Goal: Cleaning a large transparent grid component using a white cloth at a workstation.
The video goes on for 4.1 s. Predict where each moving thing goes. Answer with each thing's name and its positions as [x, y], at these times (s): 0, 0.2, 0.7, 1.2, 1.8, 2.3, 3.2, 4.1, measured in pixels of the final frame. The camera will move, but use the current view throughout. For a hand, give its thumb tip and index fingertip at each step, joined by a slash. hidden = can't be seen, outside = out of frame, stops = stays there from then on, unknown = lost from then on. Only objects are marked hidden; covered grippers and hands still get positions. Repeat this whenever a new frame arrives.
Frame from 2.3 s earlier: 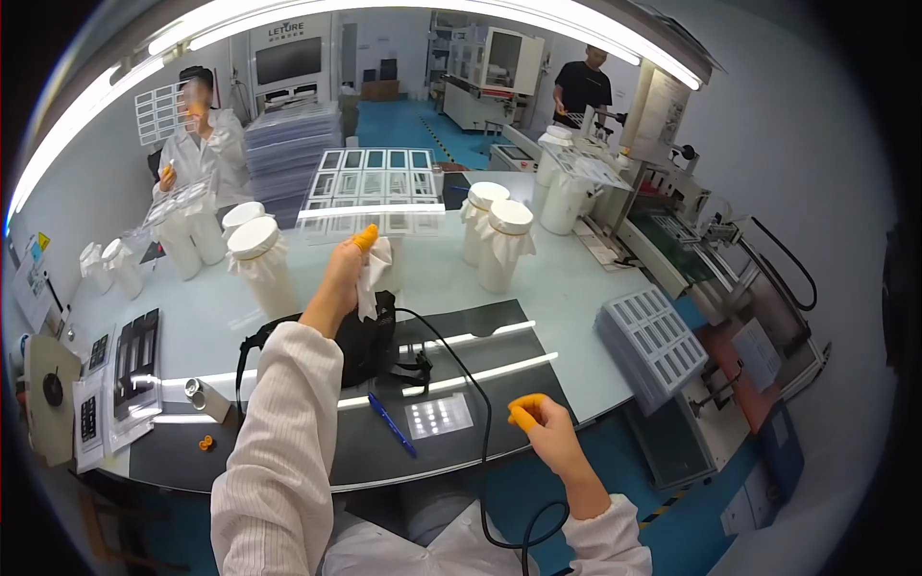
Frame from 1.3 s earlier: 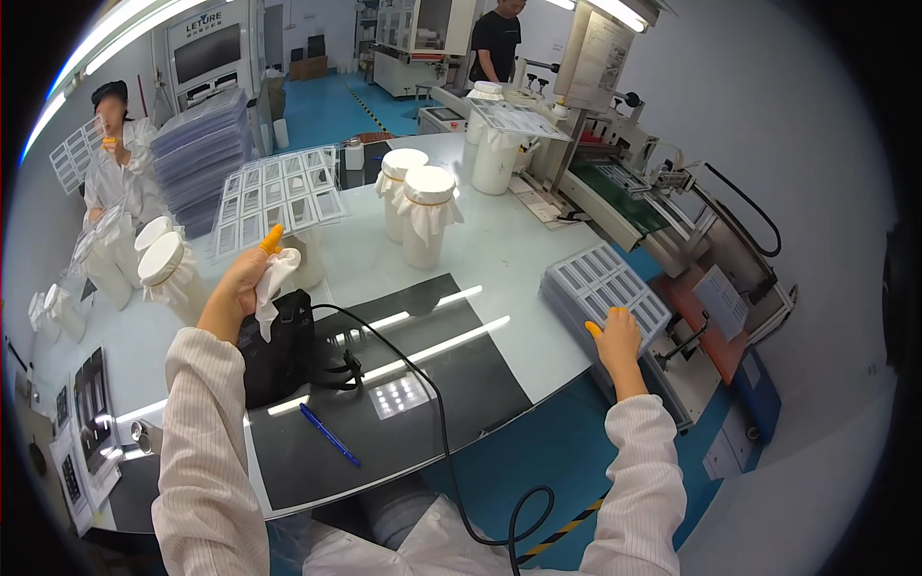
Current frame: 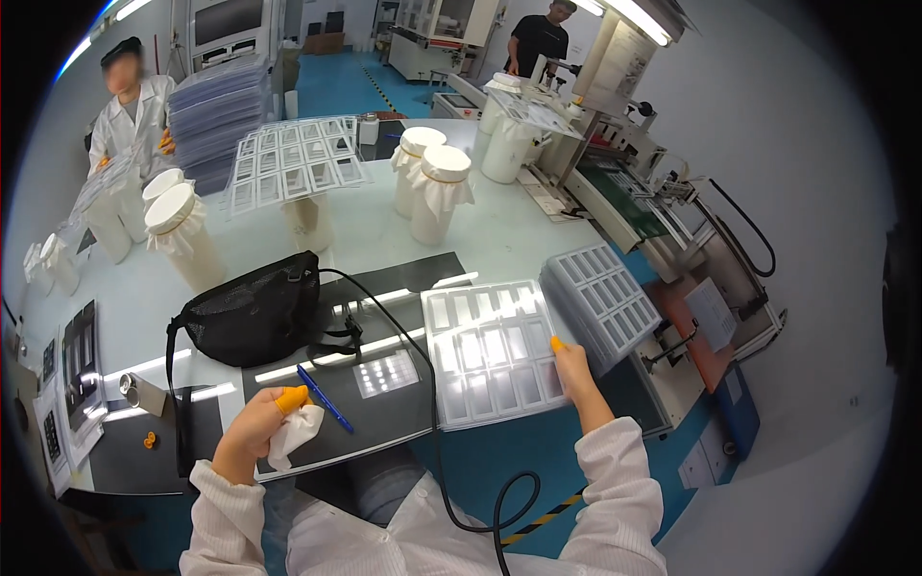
white cloth: [295, 432] [310, 445] [209, 438] [168, 411] [132, 382] stops
transparent grid sheet: [493, 353] [478, 371] stops
transparent grid sheet: [605, 298] [603, 296] [608, 292] [627, 283] [507, 347] [482, 358] [277, 397] [213, 505]
left hand: [301, 385]/[309, 398] [307, 399]/[320, 413] [185, 417]/[187, 410] [133, 371]/[130, 358] [177, 422]/[170, 408] [306, 440]/[304, 434] [239, 462]/[268, 422] [140, 492]/[126, 474]
right hand: [556, 344]/[554, 350] [576, 318]/[592, 308] [592, 308]/[608, 303] [670, 256]/[677, 262] [573, 336]/[570, 341] [453, 429]/[472, 381] [396, 508]/[392, 454] [247, 455]/[233, 443]

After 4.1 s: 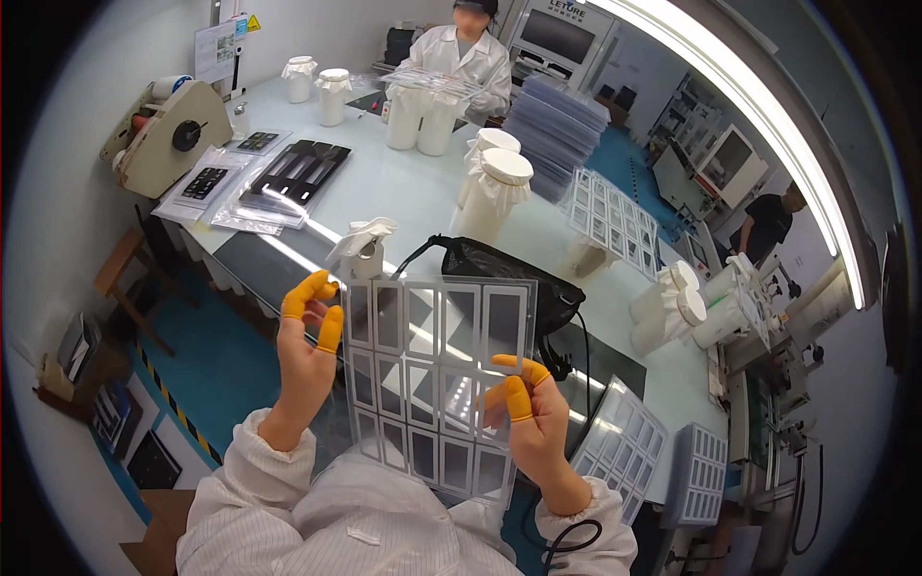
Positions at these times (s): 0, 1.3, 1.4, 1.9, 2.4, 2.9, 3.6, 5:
transparent grid sheet: [436, 389] [426, 433] [413, 428] [392, 419] [510, 272] [561, 277] [568, 296] [593, 363]
clear protective film: hidden hidden [431, 419] [369, 479] [270, 463] hidden hidden hidden
left hand: [348, 315]/[348, 291] [433, 425]/[428, 416] [417, 434]/[409, 429] [348, 523]/[339, 525] [250, 494]/[247, 487] [362, 411]/[363, 404] [456, 313]/[475, 297] [625, 284]/[668, 268]
right hand: [519, 385]/[506, 368] [481, 423]/[477, 412] [472, 419]/[468, 411] [475, 380]/[465, 381] [637, 266]/[624, 257] [702, 290]/[687, 267] [705, 302]/[691, 290] [661, 386]/[680, 386]

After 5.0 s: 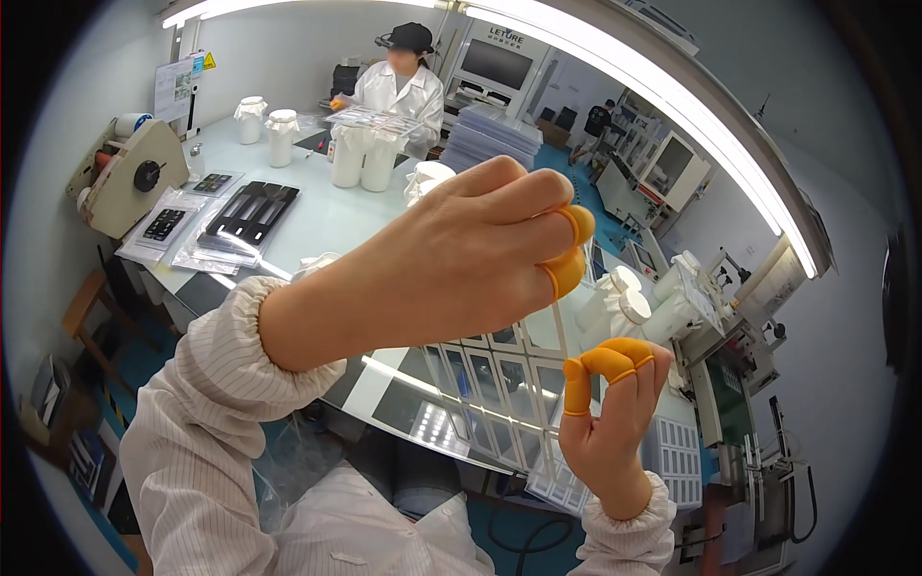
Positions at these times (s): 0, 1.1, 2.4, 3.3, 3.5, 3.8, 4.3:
white cloth: [317, 264] [317, 264] [317, 264] [326, 272] [322, 274] [327, 264] [289, 304]
transparent grid sheet: [507, 353] [654, 172] [659, 163] [654, 171] [662, 174] [651, 182] [671, 182]
clear protective film: [526, 324] [328, 440] hidden hidden hidden hidden hidden
left hand: [524, 281]/[557, 260] [296, 448]/[299, 467] [289, 516]/[281, 518] [329, 260]/[326, 256] [332, 254]/[329, 253] [326, 229]/[321, 232] [313, 252]/[310, 252]
right hand: [581, 367]/[597, 363] [787, 235]/[788, 207] [813, 213]/[805, 203] [803, 217]/[794, 204] [799, 230]/[798, 208] [805, 230]/[800, 211] [816, 227]/[805, 216]

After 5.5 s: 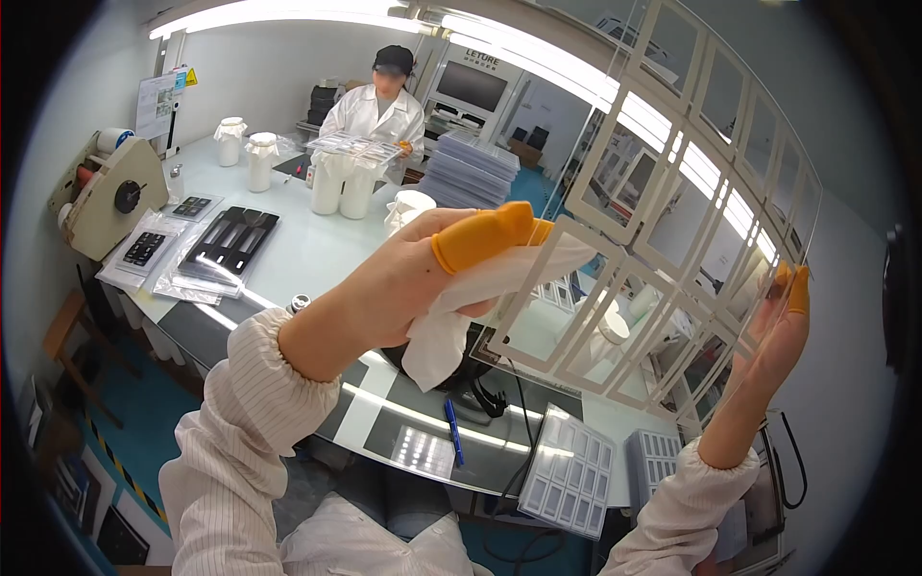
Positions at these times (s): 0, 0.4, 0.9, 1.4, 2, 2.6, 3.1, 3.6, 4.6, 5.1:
white cloth: [461, 305] [460, 322] [481, 252] [534, 258] [569, 318] [535, 322] [520, 343] [492, 272] [529, 319] [503, 269]
transparent grid sheet: [674, 223] [674, 242] [675, 247] [687, 253] [686, 262] [687, 254] [680, 277] [633, 321] [594, 368] [588, 381]
left hand: [498, 234]/[530, 241] [520, 266]/[530, 219] [523, 274]/[519, 227] [509, 319]/[533, 275] [519, 325]/[499, 337] [491, 351]/[458, 366] [471, 354]/[461, 365] [491, 296]/[491, 257] [485, 200]/[551, 262] [449, 115]/[584, 205]
right hand: [803, 280]/[790, 271] [804, 287]/[791, 277] [810, 295]/[798, 282] [818, 307]/[807, 292] [816, 300]/[803, 291] [810, 302]/[797, 292] [801, 330]/[792, 318] [751, 380]/[747, 363] [727, 410]/[726, 388] [726, 415]/[727, 392]

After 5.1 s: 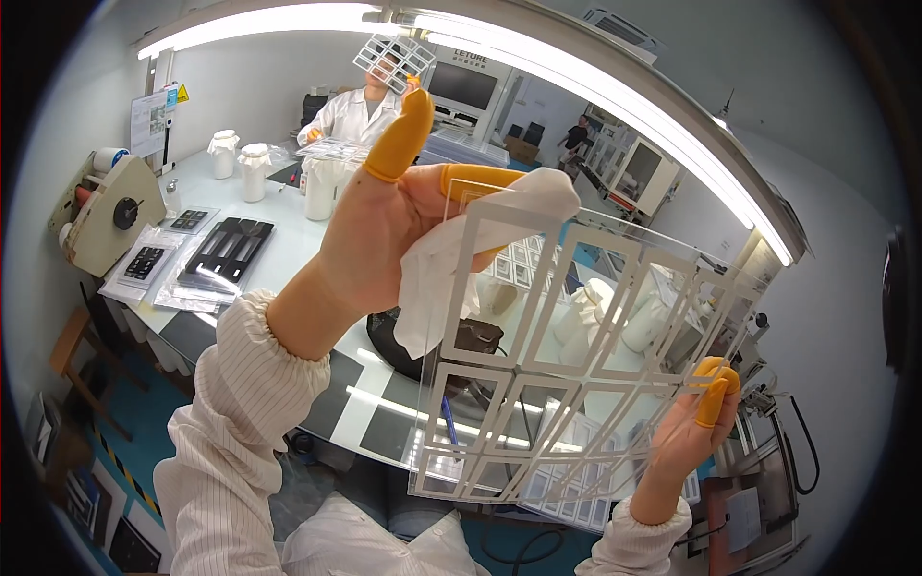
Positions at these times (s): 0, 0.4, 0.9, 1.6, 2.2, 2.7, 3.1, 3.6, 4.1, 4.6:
white cloth: [461, 252] [447, 263] [506, 321] [482, 184] [627, 322] [657, 287] [624, 379] [575, 415] [554, 424] [583, 439]
transparent grid sheet: [573, 367] [539, 384] [517, 395] [495, 402] [502, 359] [507, 355] [509, 354] [534, 321] [580, 273] [594, 257]
left hand: [389, 107]/[526, 176] [409, 174]/[485, 218] [480, 210]/[541, 285] [465, 109]/[529, 135] [550, 371]/[607, 336] [566, 349]/[659, 301] [556, 431]/[546, 424] [521, 459]/[563, 435] [509, 461]/[509, 457] [525, 482]/[539, 459]
right hand: [724, 397]/[724, 372] [704, 400]/[704, 380] [680, 411]/[682, 383] [651, 409]/[649, 391] [627, 385]/[644, 382] [642, 403]/[654, 397] [647, 394]/[658, 388] [685, 378]/[690, 364] [741, 314]/[744, 303] [763, 304]/[759, 283]

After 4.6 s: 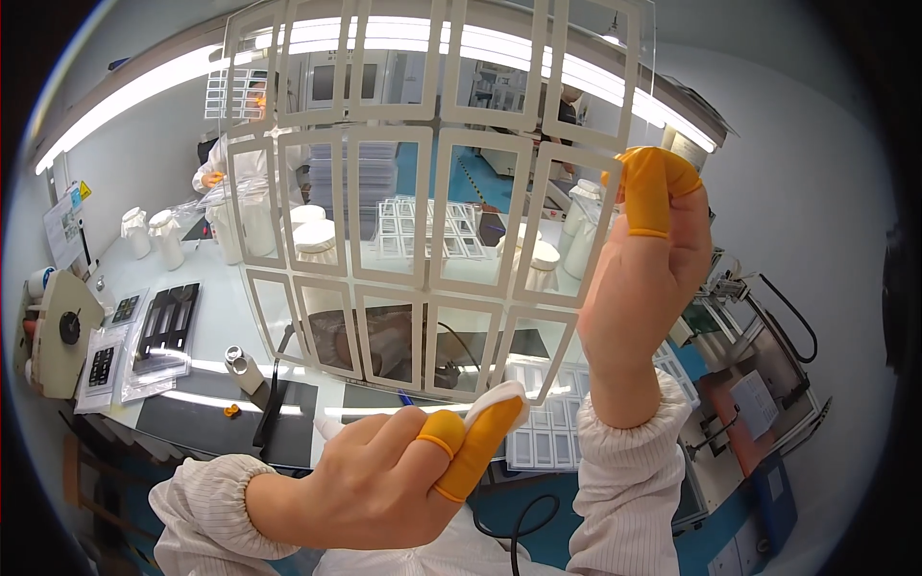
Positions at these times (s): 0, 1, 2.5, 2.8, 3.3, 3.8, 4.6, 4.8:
white cloth: [494, 399] [534, 192] [493, 310] [468, 246] [466, 406] [451, 422] [512, 310] [482, 352]
transparent grid sheet: [418, 209] [395, 212] [385, 233] [393, 225] [420, 213] [439, 148] [380, 133] [395, 138]
left hand: [451, 459]/[448, 434] [465, 294]/[520, 217] [462, 363]/[468, 331] [410, 316]/[461, 249] [438, 460]/[431, 438] [470, 458]/[476, 398] [509, 385]/[524, 297] [493, 394]/[504, 338]
right hand: [652, 186]/[639, 164] [603, 204]/[611, 184] [603, 207]/[604, 186] [596, 209]/[601, 190] [630, 186]/[629, 168] [670, 121]/[665, 97] [631, 102]/[623, 85] [642, 103]/[645, 80]

